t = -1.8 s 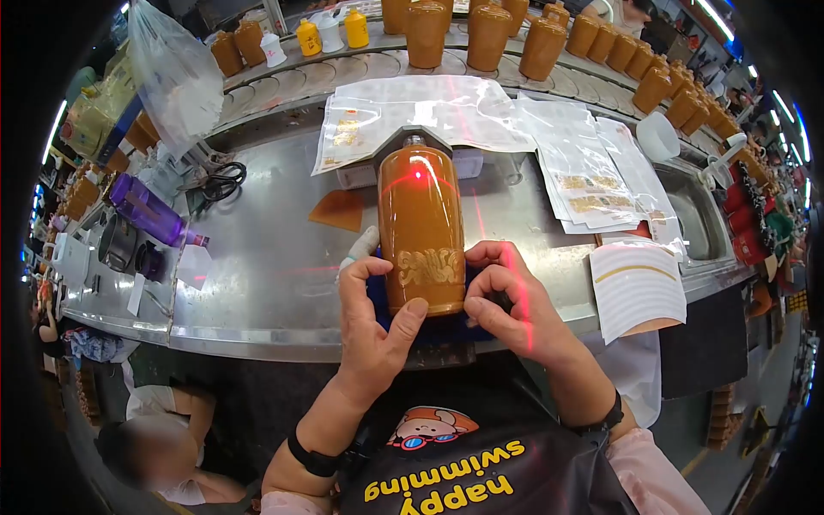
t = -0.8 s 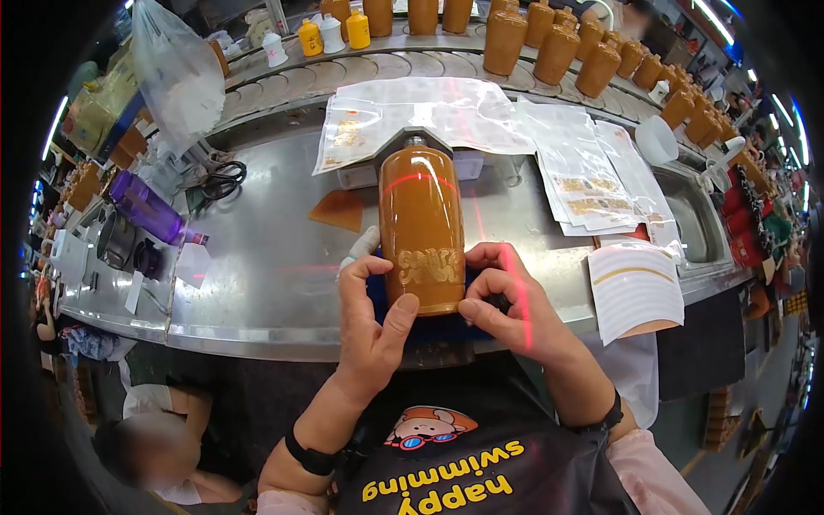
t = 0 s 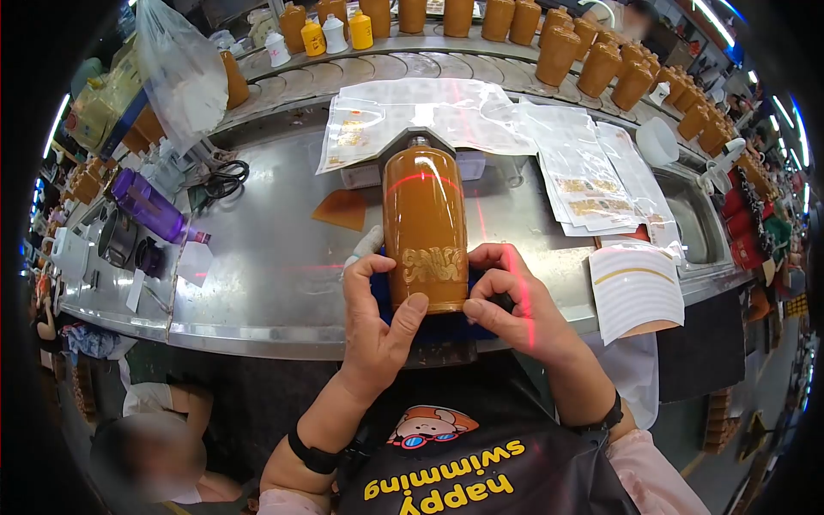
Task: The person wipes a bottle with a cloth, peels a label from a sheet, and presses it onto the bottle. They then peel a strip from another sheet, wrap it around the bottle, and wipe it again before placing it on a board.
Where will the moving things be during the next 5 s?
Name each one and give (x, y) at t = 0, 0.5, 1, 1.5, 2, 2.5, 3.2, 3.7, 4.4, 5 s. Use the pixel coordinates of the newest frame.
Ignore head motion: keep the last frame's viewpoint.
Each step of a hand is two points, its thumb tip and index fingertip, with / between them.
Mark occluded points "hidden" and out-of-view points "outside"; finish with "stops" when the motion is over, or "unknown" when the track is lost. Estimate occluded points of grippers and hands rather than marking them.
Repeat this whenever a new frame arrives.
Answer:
thin gold decal strip: (444, 306) (445, 305) (438, 307) (458, 306) (458, 304) (460, 304) (467, 304) stops
small white wiping cloth: (366, 246) (367, 243) (362, 269) (415, 324) (400, 324) (400, 325) (405, 323) (415, 324) (401, 325) (413, 324)
left hand: (418, 297)/(389, 263) (430, 301)/(388, 260) (404, 305)/(387, 281) (425, 343)/(440, 343) (417, 336)/(432, 340) (418, 337)/(428, 338) (418, 336)/(426, 337) (424, 337)/(439, 336) (415, 339)/(423, 339) (421, 337)/(434, 336)
right hand: (466, 312)/(477, 310) (465, 309)/(478, 309) (462, 307)/(476, 307) (481, 315)/(489, 313) (488, 312)/(497, 308) (489, 307)/(503, 306) (502, 309)/(508, 308) stops

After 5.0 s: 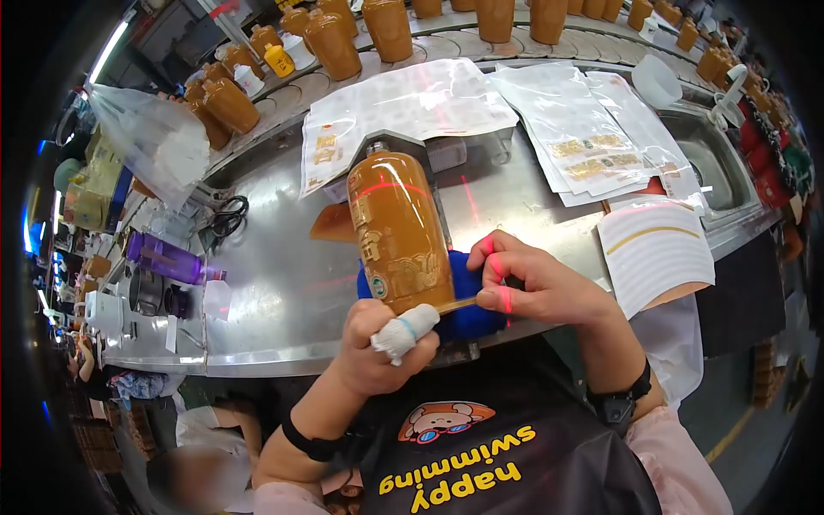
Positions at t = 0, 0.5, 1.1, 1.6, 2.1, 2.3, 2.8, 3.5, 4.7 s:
brown ceramic bottle with gold lettering: (399, 233) (398, 233) (399, 234) (397, 235) (399, 235) (402, 234) (400, 234) (399, 236) (385, 255)
small white wiping cloth: (404, 332) (389, 332) (400, 335) (389, 336) (385, 337) (410, 334) (391, 332) (407, 335) (368, 343)
left hand: (416, 342)/(425, 342) (410, 342)/(418, 342) (411, 343)/(419, 345) (407, 342)/(413, 346) (407, 344)/(417, 345) (416, 339)/(433, 343) (410, 342)/(425, 337) (416, 342)/(427, 339) (413, 372)/(373, 354)
right hand: (482, 306)/(495, 300) (486, 307)/(507, 304) (479, 304)/(501, 298) (479, 305)/(499, 300) (476, 307)/(496, 300) (475, 308)/(495, 301) (468, 311)/(488, 302) (465, 307)/(481, 297) (475, 292)/(487, 282)

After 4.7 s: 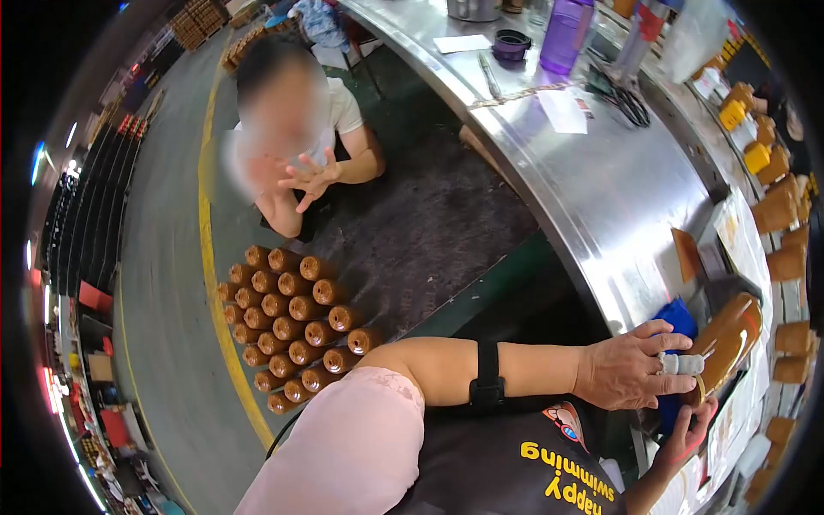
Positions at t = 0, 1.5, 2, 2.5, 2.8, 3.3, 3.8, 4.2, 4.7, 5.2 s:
small white wiping cloth: (680, 366) (643, 332) stops
left hand: (652, 404)/(691, 385) (632, 366)/(647, 345) stops
right hand: (685, 408)/(686, 411) (690, 407)/(702, 396) (690, 407)/(705, 395) (690, 406)/(702, 396) stops

